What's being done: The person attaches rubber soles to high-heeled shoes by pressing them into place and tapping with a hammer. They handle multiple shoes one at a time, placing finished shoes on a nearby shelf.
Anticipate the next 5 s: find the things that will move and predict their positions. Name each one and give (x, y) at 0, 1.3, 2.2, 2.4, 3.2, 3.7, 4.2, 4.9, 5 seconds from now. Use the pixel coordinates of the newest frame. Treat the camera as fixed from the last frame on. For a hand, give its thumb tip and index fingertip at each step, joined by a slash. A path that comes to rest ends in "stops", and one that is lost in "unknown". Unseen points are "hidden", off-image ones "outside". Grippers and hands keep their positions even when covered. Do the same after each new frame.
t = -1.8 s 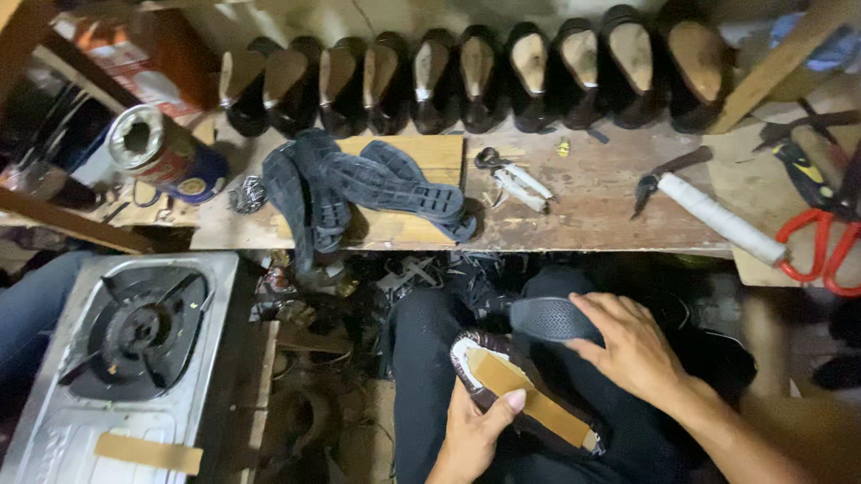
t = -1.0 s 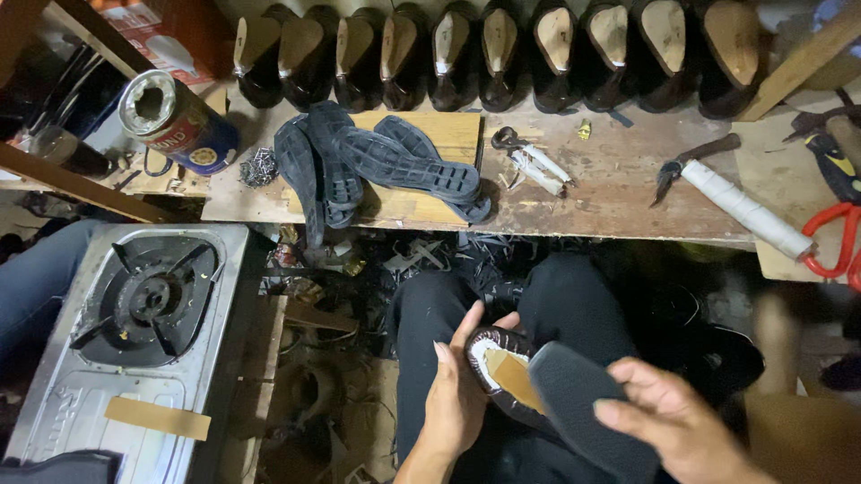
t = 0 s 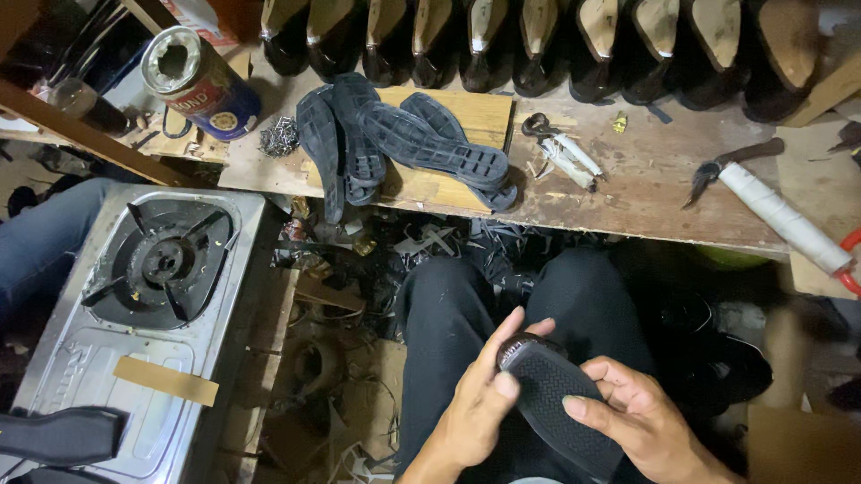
dark brown high-heeled shoe on a last: (541, 383) (531, 382) (530, 388) (529, 391) (527, 397) (542, 398) (536, 357) (533, 356) (529, 358)
black textured rubber sole: (562, 409) (545, 419) (535, 425) (538, 433) (524, 441) (541, 437) (564, 391) (546, 400) (539, 401)
left hand: (511, 376)/(519, 311) (478, 370)/(484, 343) (504, 408)/(505, 371) (499, 400)/(504, 378) (477, 418)/(471, 395) (508, 420)/(497, 392) (516, 407)/(498, 371) (529, 423)/(514, 381) (522, 410)/(509, 379)
right hand: (574, 406)/(565, 392) (532, 414)/(530, 392) (528, 417)/(538, 407) (524, 420)/(535, 410) (547, 448)/(557, 436) (563, 432)/(573, 417) (576, 383)/(577, 320) (548, 359)/(547, 330) (545, 367)/(542, 340)

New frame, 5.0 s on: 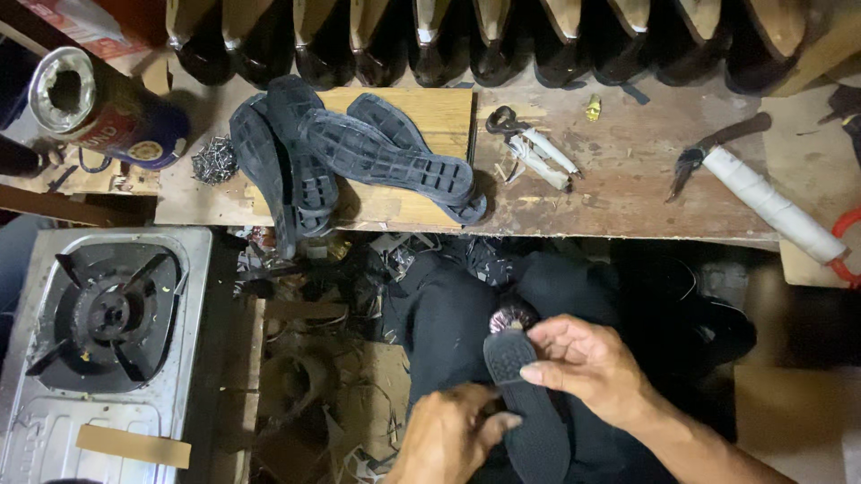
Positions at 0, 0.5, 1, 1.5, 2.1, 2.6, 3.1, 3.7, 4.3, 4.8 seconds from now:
dark brown high-heeled shoe on a last: (515, 366) (524, 363) (526, 359) (527, 358) (531, 389) (508, 404) (488, 425) (488, 446) (485, 457) (489, 455)
black textured rubber sole: (529, 410) (540, 419) (540, 401) (543, 399) (550, 430) (527, 440) (502, 455) (488, 474) outside outside
left hand: (512, 424)/(496, 391) (520, 387)/(504, 363) (522, 363)/(494, 352) (524, 374)/(507, 296) (537, 414)/(513, 372) (513, 441)/(490, 401) (481, 453)/(467, 419) outside/(458, 444) outside/(445, 471) outside/(446, 476)
right hand: (532, 373)/(528, 343) (548, 392)/(555, 359) (548, 368)/(548, 342) (552, 365)/(549, 333) (561, 417)/(554, 386) (534, 437)/(535, 411) (500, 452)/(515, 435) (513, 475)/(524, 461) (515, 480)/(535, 460) (522, 470)/(539, 464)

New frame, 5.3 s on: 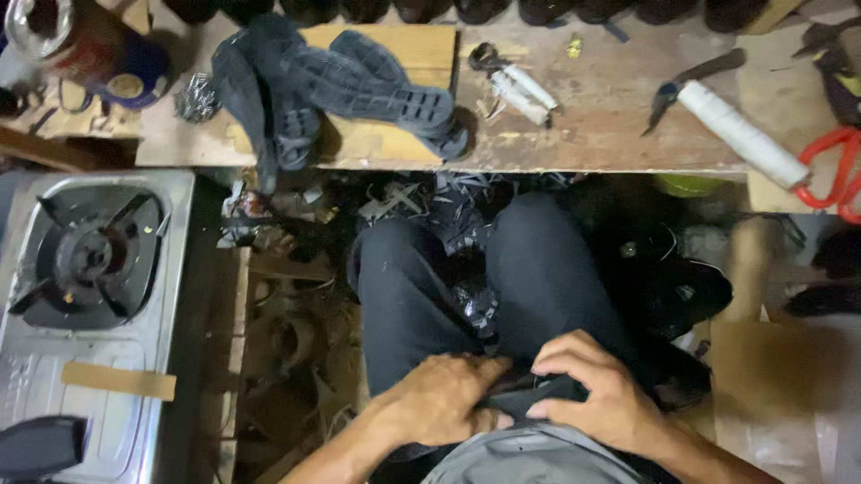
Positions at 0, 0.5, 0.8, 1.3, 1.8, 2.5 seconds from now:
dark brown high-heeled shoe on a last: (514, 380) (533, 349) (537, 367) (523, 376) (530, 389) (517, 319)
black textured rubber sole: (518, 402) (538, 376) (548, 392) (537, 405) (552, 415) (521, 316)
left hand: (506, 422)/(505, 361) (541, 386)/(542, 323) (538, 405)/(546, 345) (552, 402)/(545, 349) (551, 424)/(550, 371) (518, 324)/(483, 268)
right hand: (536, 411)/(539, 373) (585, 372)/(587, 347) (578, 383)/(583, 369) (557, 395)/(558, 379) (569, 420)/(563, 387) (600, 340)/(595, 278)

